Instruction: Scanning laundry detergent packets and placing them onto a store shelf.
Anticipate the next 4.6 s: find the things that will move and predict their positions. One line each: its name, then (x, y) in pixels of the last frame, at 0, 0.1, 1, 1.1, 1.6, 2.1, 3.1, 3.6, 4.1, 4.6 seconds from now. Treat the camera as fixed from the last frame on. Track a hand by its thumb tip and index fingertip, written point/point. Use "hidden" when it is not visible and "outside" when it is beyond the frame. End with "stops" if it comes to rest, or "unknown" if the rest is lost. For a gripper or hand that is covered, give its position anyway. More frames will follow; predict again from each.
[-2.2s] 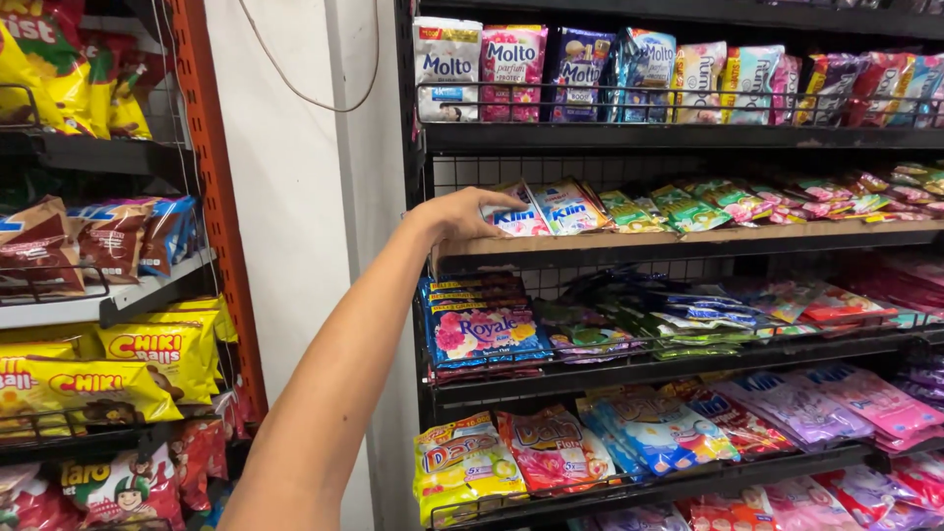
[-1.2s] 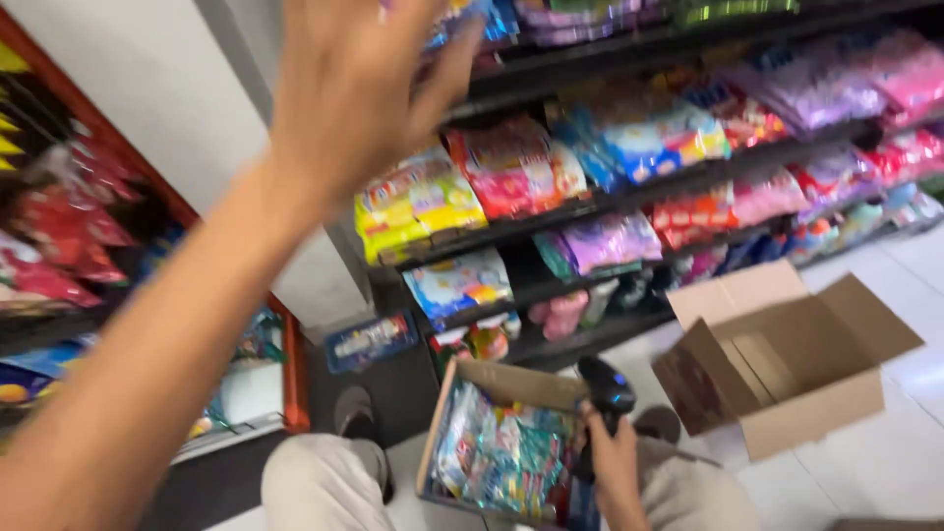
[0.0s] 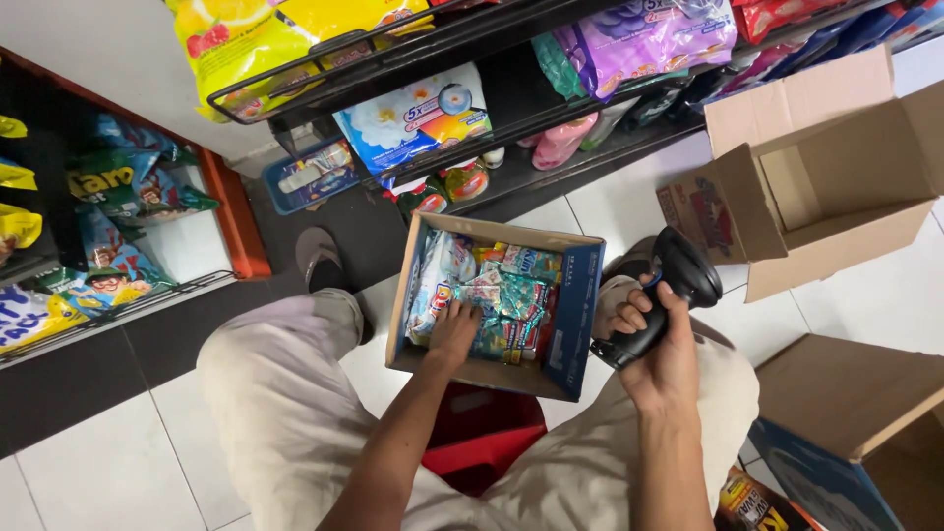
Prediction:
black handheld barcode scanner: (671, 286) (672, 285) (552, 291) (550, 287) (458, 346) (499, 319) (478, 333) (473, 335) (476, 335) (510, 318)
teal Klin detergent packet: (500, 294) (497, 291) (461, 298) (463, 292) (478, 285) (367, 285) (356, 291) stops
left hand: (465, 334)/(477, 310) (468, 328)/(477, 315) (461, 329)/(447, 272) (464, 325)/(448, 269) (447, 294)/(489, 297) (301, 271)/(388, 230) (286, 279)/(372, 232) (289, 281)/(373, 234) (284, 283)/(371, 235) (305, 279)/(373, 238)
right hand: (667, 287)/(649, 283) (667, 285)/(648, 280) (517, 327)/(532, 304) (508, 327)/(523, 305) (465, 372)/(478, 336) (482, 346)/(483, 340) (463, 360)/(472, 356) (461, 363)/(469, 354) (462, 362)/(470, 355) (489, 344)/(493, 349)

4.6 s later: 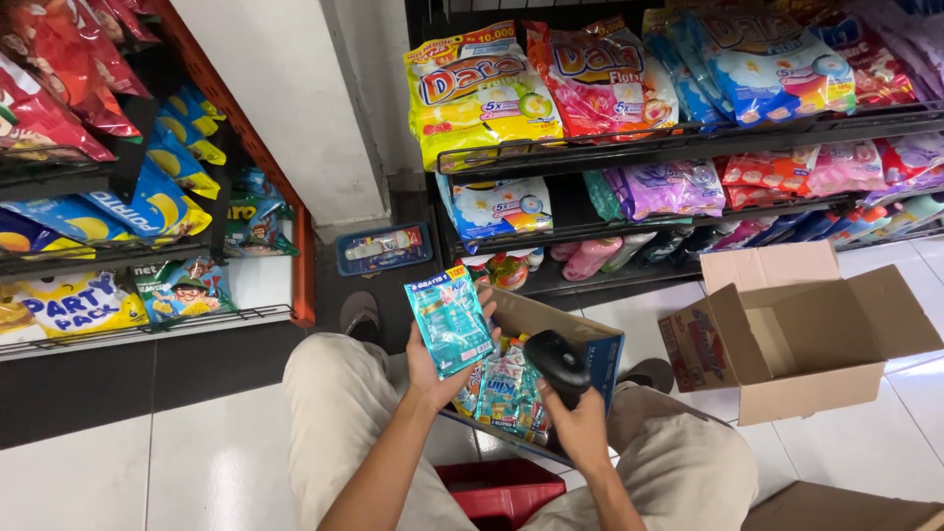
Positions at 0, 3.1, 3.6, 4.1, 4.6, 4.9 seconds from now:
black handheld barcode scanner: (558, 367) hidden hidden hidden (673, 381) (684, 374)
teal Klin detergent packet: (448, 320) outside outside hidden hidden hidden
left hand: (416, 302)/(468, 284) outside outside (404, 284)/(410, 268) (501, 375)/(501, 372) (508, 395)/(511, 385)

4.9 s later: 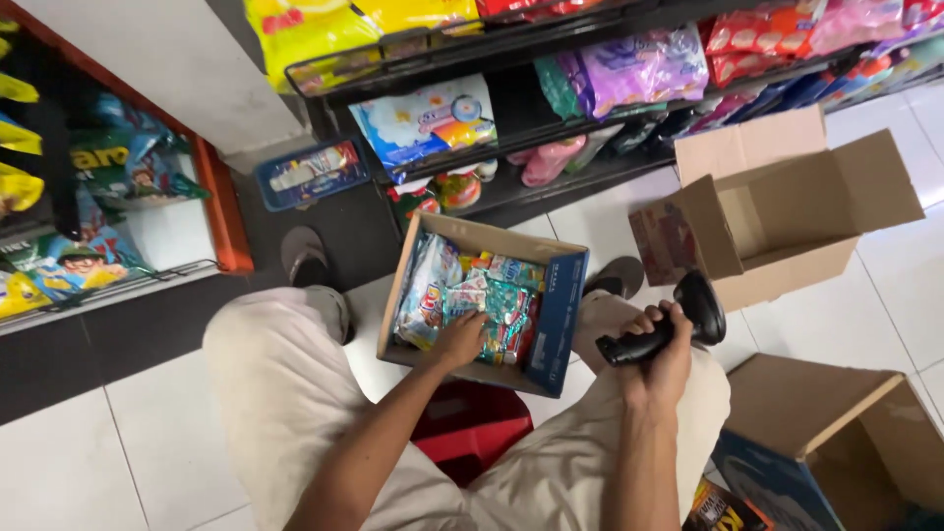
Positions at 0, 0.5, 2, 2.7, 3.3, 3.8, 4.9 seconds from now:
black handheld barcode scanner: (680, 320) (659, 304) (542, 289) (518, 323) (511, 326) stops
teal Klin detergent packet: (488, 302) (488, 302) (498, 312) (419, 241) (416, 246) stops
left hand: (481, 334)/(485, 321) (478, 342)/(490, 335) (479, 309)/(475, 283) (383, 252)/(412, 228) (371, 252)/(409, 230) stops
right hand: (677, 308)/(665, 308) (660, 297)/(648, 297) (519, 319)/(533, 307) (501, 347)/(509, 335) stops

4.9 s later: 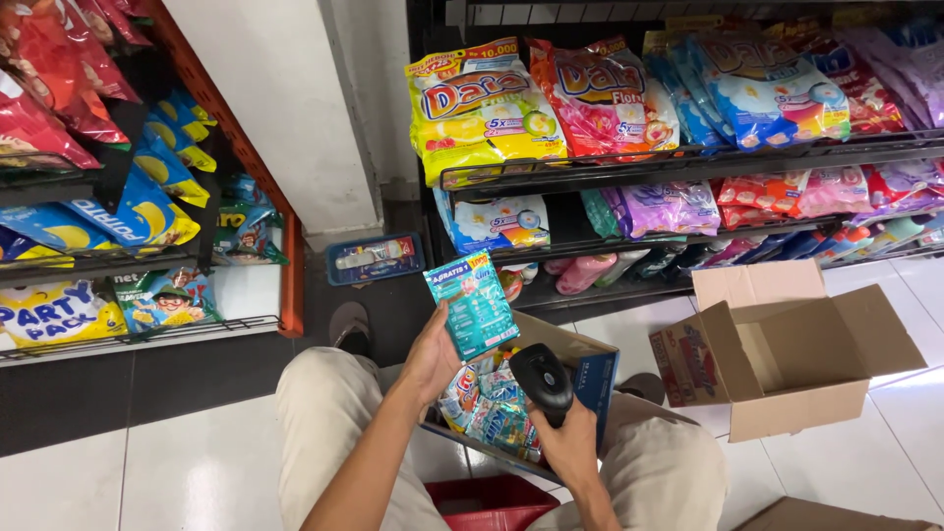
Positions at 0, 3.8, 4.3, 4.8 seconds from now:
black handheld barcode scanner: (541, 381) hidden (660, 315) (688, 327)
teal Klin detergent packet: (470, 304) outside hidden hidden
left hand: (441, 300)/(470, 292) outside (454, 305)/(440, 278) (497, 401)/(492, 382)

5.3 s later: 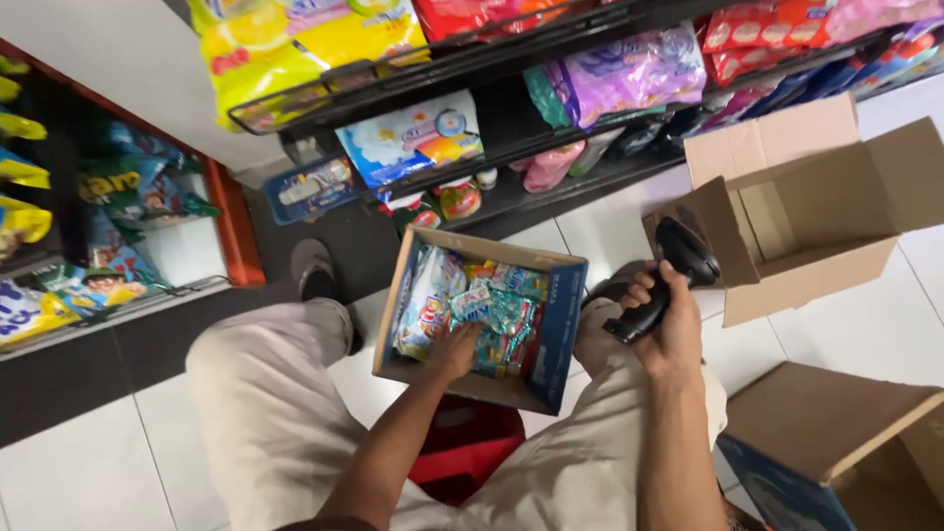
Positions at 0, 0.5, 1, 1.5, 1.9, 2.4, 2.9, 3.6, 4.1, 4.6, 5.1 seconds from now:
black handheld barcode scanner: (673, 271) (674, 268) (638, 269) (527, 264) (510, 265) (524, 275) (528, 279) (450, 319) stops
teal Klin detergent packet: (491, 307) (491, 307) (508, 318) (485, 332) (479, 336) (457, 323) (441, 292) (361, 244) stops
left hand: (475, 353)/(483, 322) (477, 348)/(489, 336) (495, 320)/(493, 312) (459, 326)/(478, 313) (459, 332)/(479, 321) (421, 308)/(461, 308) (419, 314)/(433, 286) (336, 265)/(350, 242) stops
right hand: (666, 264)/(653, 266) (666, 262)/(652, 265) (608, 279)/(612, 270) (495, 298)/(492, 286) (492, 301)/(487, 285) (490, 295)/(505, 275) (502, 289)/(503, 283) (436, 346)/(447, 338) (434, 351)/(445, 346) stops

